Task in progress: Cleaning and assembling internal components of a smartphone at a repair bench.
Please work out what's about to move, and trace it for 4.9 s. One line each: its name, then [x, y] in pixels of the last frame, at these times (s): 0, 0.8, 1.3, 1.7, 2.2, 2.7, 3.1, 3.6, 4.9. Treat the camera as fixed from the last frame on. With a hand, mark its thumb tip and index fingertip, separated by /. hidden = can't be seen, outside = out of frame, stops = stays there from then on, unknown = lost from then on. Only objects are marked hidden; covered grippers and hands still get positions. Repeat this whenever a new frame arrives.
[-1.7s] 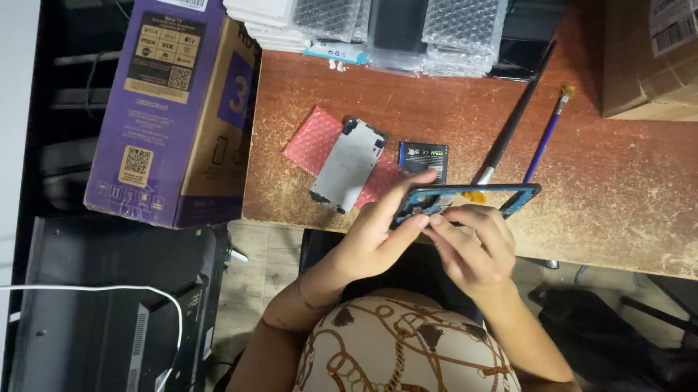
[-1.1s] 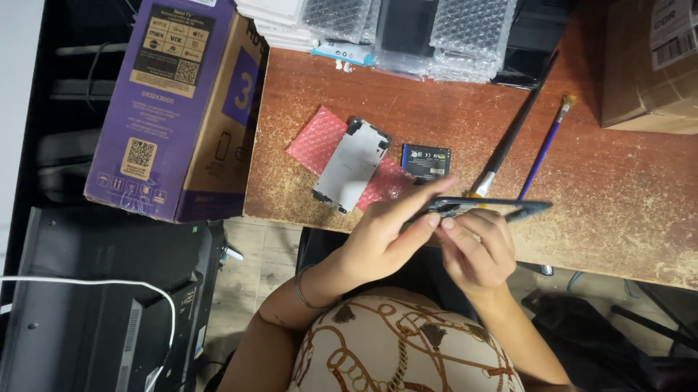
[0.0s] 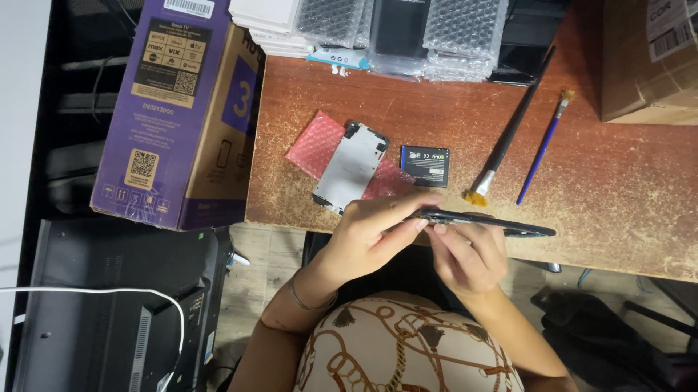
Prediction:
black phone housing frame: [482, 222] [500, 296] [503, 291] [506, 277] [476, 188] [474, 196] [462, 177] [465, 192] [447, 191]
blue phone circuit board: hidden hidden hidden hidden [443, 191] [435, 197] [453, 202] [452, 187] [432, 174]
left hand: [422, 219]/[440, 192] [424, 313]/[424, 320] [433, 308]/[434, 314] [427, 286]/[429, 276] [417, 202]/[418, 167] [416, 192]/[422, 166] [405, 180]/[407, 159] [417, 187]/[429, 174] [422, 202]/[417, 155]
right hand: [432, 225]/[437, 227] [489, 299]/[468, 288] [491, 284]/[472, 278] [493, 265]/[486, 249] [428, 226]/[454, 192] [423, 218]/[436, 191] [461, 218]/[446, 196] [457, 200]/[462, 186] [447, 184]/[460, 188]

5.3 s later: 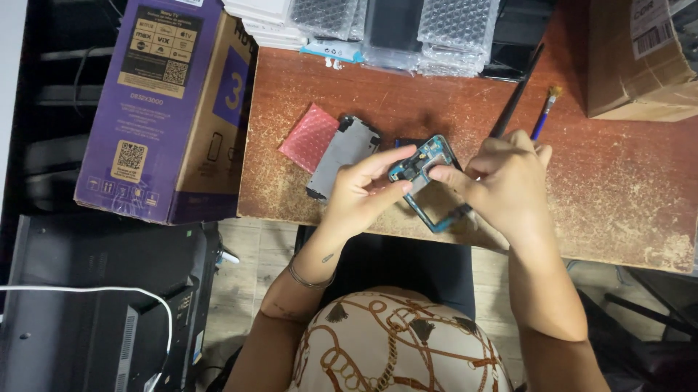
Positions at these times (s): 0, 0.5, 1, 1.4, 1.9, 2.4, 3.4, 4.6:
black phone housing frame: [436, 183] [429, 185] [425, 182] [480, 228] [495, 242] [452, 202] [435, 200] [429, 174]
blue phone circuit board: [422, 167] [417, 165] hidden hidden hidden hidden [424, 174] [412, 152]
left hand: [411, 188]/[411, 151] [413, 178]/[406, 145] [411, 170]/[406, 154] [416, 265]/[420, 265] [427, 266]/[431, 266] [446, 192]/[435, 178] [424, 169]/[424, 149] [400, 149]/[403, 132]
right hand: [431, 175]/[469, 192] [429, 172]/[443, 188] [434, 185]/[441, 187] [486, 260]/[480, 256] [506, 279]/[493, 269] [464, 207]/[465, 207] [466, 191]/[444, 181] [452, 217]/[466, 198]

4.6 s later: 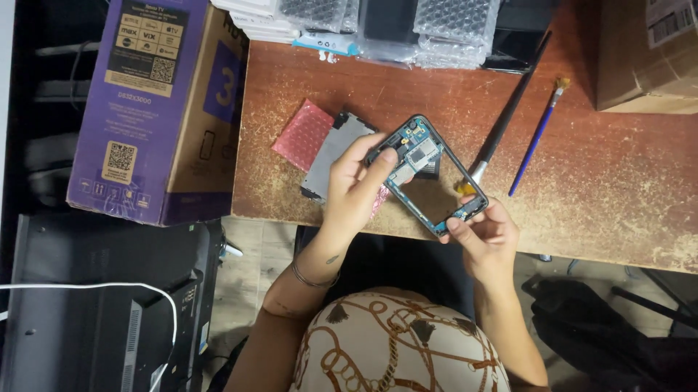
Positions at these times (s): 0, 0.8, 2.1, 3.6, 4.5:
black phone housing frame: [425, 176] [497, 262] [479, 224] [444, 179] [460, 174]
large black-handled brush: [506, 114] [506, 114] [506, 114] [545, 246] [564, 219]
left hand: [392, 152]/[396, 134] [417, 258]/[427, 270] [399, 232]/[412, 213] [398, 188]/[392, 173] [411, 195]/[405, 174]
right hand: [450, 219]/[465, 199] [569, 236]/[572, 266] [543, 223]/[542, 238] [458, 211]/[457, 206] [479, 189]/[477, 176]

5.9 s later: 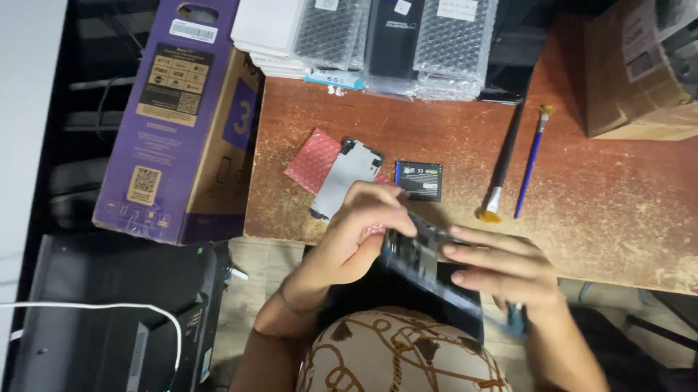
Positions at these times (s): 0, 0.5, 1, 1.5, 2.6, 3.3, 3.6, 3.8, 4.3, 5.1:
black phone housing frame: [449, 272] [457, 273] [422, 229] [411, 235] [417, 245] [421, 255] [424, 261] [426, 262] [309, 210] [286, 235]
blue phone circuit board: [414, 253] [428, 248] [411, 200] [401, 207] [412, 221] [420, 220] [422, 222] [424, 222] [285, 187] [265, 213]
large black-handled brush: [506, 150] [506, 150] [506, 150] [506, 150] [516, 279] [512, 154] [500, 155] [502, 154] [496, 160] [496, 160]
left hand: [395, 226]/[409, 214] [384, 207]/[403, 168] [424, 204]/[415, 185] [415, 213]/[415, 203] [427, 225]/[422, 220] [434, 226]/[437, 217] [436, 232]/[443, 214] [440, 234]/[444, 216] [294, 182]/[283, 175] [269, 212]/[274, 201]
right hand: [461, 290]/[450, 284] [499, 285]/[477, 272] [455, 263]/[436, 238] [491, 176]/[525, 161] [475, 254]/[492, 258] [484, 197]/[501, 180] [473, 194]/[498, 177] [478, 191]/[504, 177] [494, 192]/[512, 178] [368, 186]/[377, 157]

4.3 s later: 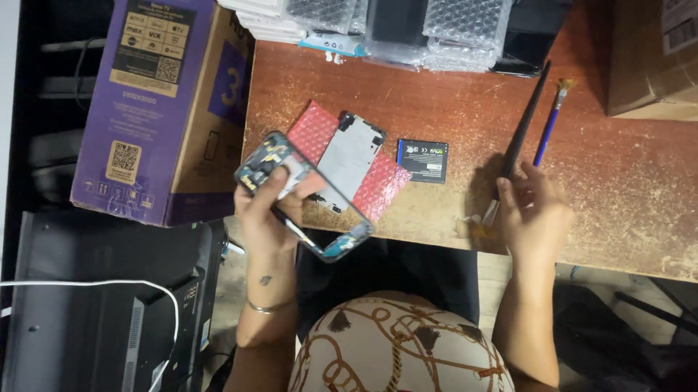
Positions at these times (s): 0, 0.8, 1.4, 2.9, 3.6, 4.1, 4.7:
black phone housing frame: [303, 197] [279, 221] [305, 208] [392, 217] [407, 225] [398, 202] [385, 186]
blue phone circuit board: [277, 172] [256, 198] [285, 182] [387, 182] hidden hidden hidden
silver phone mid-plate: [348, 160] [348, 160] [360, 156] [448, 227] [411, 225] [401, 201] [387, 186]
left hand: [287, 167]/[275, 159] [261, 196]/[266, 184] [295, 180]/[294, 167] [395, 191]/[398, 169] [405, 169]/[420, 173] [383, 143]/[402, 147] [349, 128]/[383, 117]
right hand: [503, 178]/[523, 163] [368, 170]/[379, 139] [384, 138]/[396, 115] [470, 174]/[487, 154] [422, 176]/[437, 169] [400, 148]/[409, 144] [375, 162]/[383, 135]

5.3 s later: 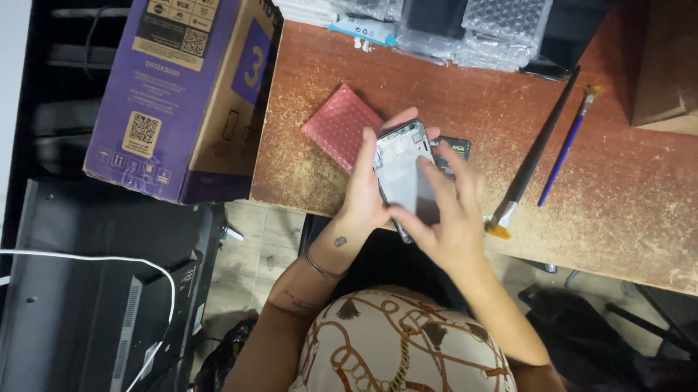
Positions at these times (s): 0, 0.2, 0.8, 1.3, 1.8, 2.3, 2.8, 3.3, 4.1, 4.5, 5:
black phone housing frame: [410, 181] [410, 179] [406, 178] [409, 189] [411, 198] [416, 191] [431, 191] [436, 192] [431, 178] [434, 178] [438, 187]
silver phone mid-plate: [410, 181] [410, 179] [406, 178] [409, 189] [408, 198] [416, 191] [431, 191] [436, 192] [431, 178] [434, 178] [438, 187]
left hand: [365, 129]/[411, 110] [360, 130]/[412, 111] [352, 136]/[405, 110] [351, 144]/[413, 118] [373, 140]/[422, 147] [368, 142]/[433, 140] [389, 174]/[402, 152] [396, 191]/[397, 152] [391, 174]/[387, 145] [390, 175]/[386, 149] [392, 171]/[391, 176]
right hand: [386, 207]/[422, 159] [389, 209]/[429, 167] [395, 214]/[426, 184] [434, 192]/[440, 180] [415, 187]/[418, 177] [402, 221]/[434, 172] [436, 221]/[475, 177] [485, 206]/[493, 193] [469, 212]/[483, 187] [457, 211]/[467, 193] [461, 221]/[472, 204]

